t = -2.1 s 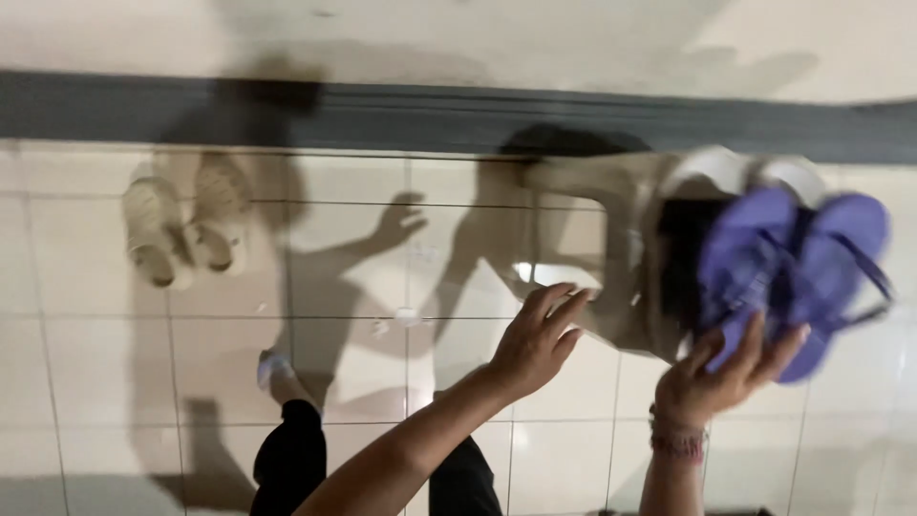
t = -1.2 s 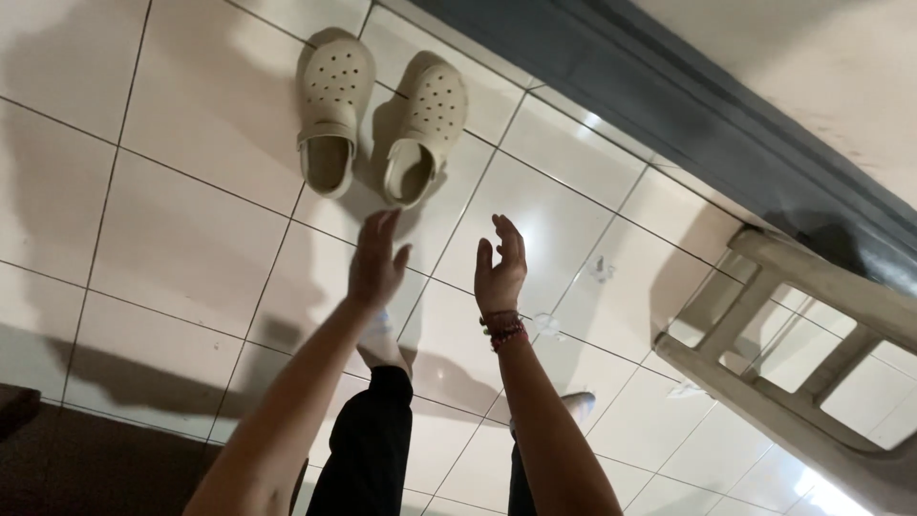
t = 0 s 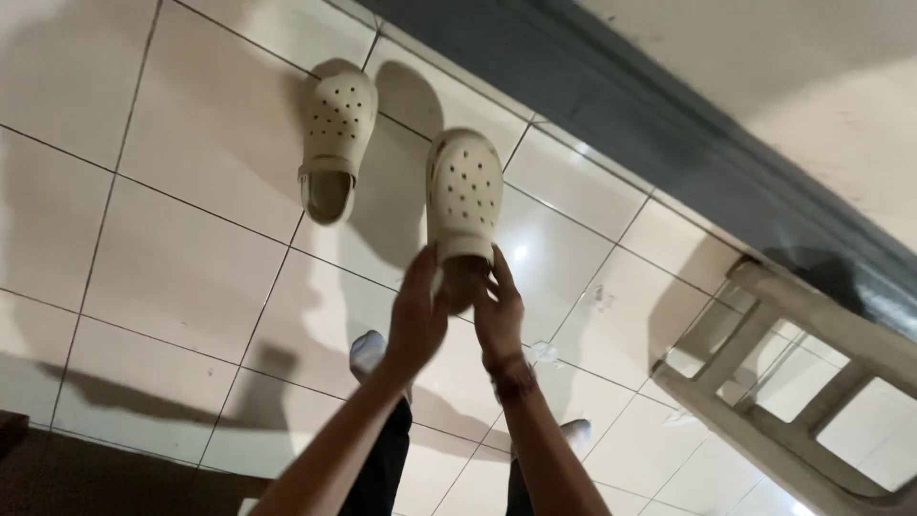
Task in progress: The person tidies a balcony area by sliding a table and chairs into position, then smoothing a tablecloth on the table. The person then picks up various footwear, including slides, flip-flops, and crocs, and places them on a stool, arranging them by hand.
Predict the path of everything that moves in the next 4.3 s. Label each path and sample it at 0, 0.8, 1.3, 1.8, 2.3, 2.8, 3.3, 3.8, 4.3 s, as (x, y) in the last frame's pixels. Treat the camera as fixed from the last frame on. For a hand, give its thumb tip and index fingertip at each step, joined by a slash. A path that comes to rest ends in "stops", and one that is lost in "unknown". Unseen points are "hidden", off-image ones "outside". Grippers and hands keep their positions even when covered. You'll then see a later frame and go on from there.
beige croc clog: (464, 208) outside outside outside stops
beige croc clog: (337, 143) (337, 143) (337, 143) (337, 143) (337, 143) (337, 143) (337, 143) (342, 136) (473, 244)
left hand: (446, 286)/(430, 246) outside outside outside outside/(720, 506) (359, 355)/(338, 319) (297, 220)/(266, 181) (334, 185)/(317, 160) (447, 343)/(435, 295)
right hand: (473, 280)/(495, 248) outside outside outside outside (439, 324)/(446, 296) (362, 206)/(385, 171) (372, 182)/(380, 154) (516, 327)/(524, 281)

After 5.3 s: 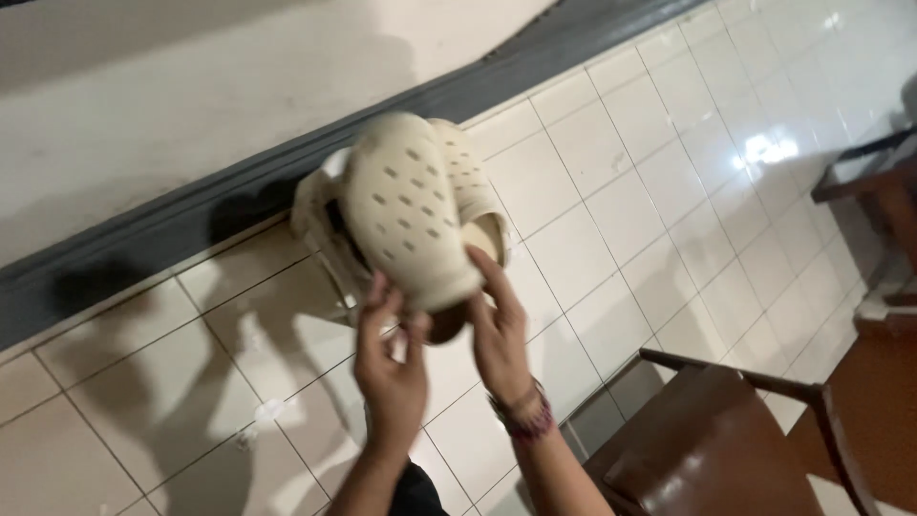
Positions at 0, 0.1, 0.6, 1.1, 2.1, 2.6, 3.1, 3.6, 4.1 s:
beige croc clog: (470, 193) (470, 193) (470, 193) (466, 199) (462, 205) (464, 201) (463, 203) (479, 180) (487, 186)
beige croc clog: (408, 222) (397, 205) (396, 219) (402, 219) (389, 233) (404, 226) (392, 233) (415, 229) (398, 230)
left hand: (419, 320)/(399, 296) (408, 292)/(389, 272) (409, 280)/(375, 251) (411, 290)/(388, 251) (408, 304)/(396, 285) (426, 298)/(377, 266) (415, 296)/(373, 268) (433, 308)/(410, 286) (423, 319)/(388, 290)
right hand: (469, 292)/(469, 255) (455, 269)/(454, 229) (507, 241)/(531, 211) (509, 263)/(517, 213) (499, 294)/(531, 265) (497, 277)/(519, 246) (497, 292)/(524, 265) (530, 231)/(530, 226) (539, 236)/(539, 232)

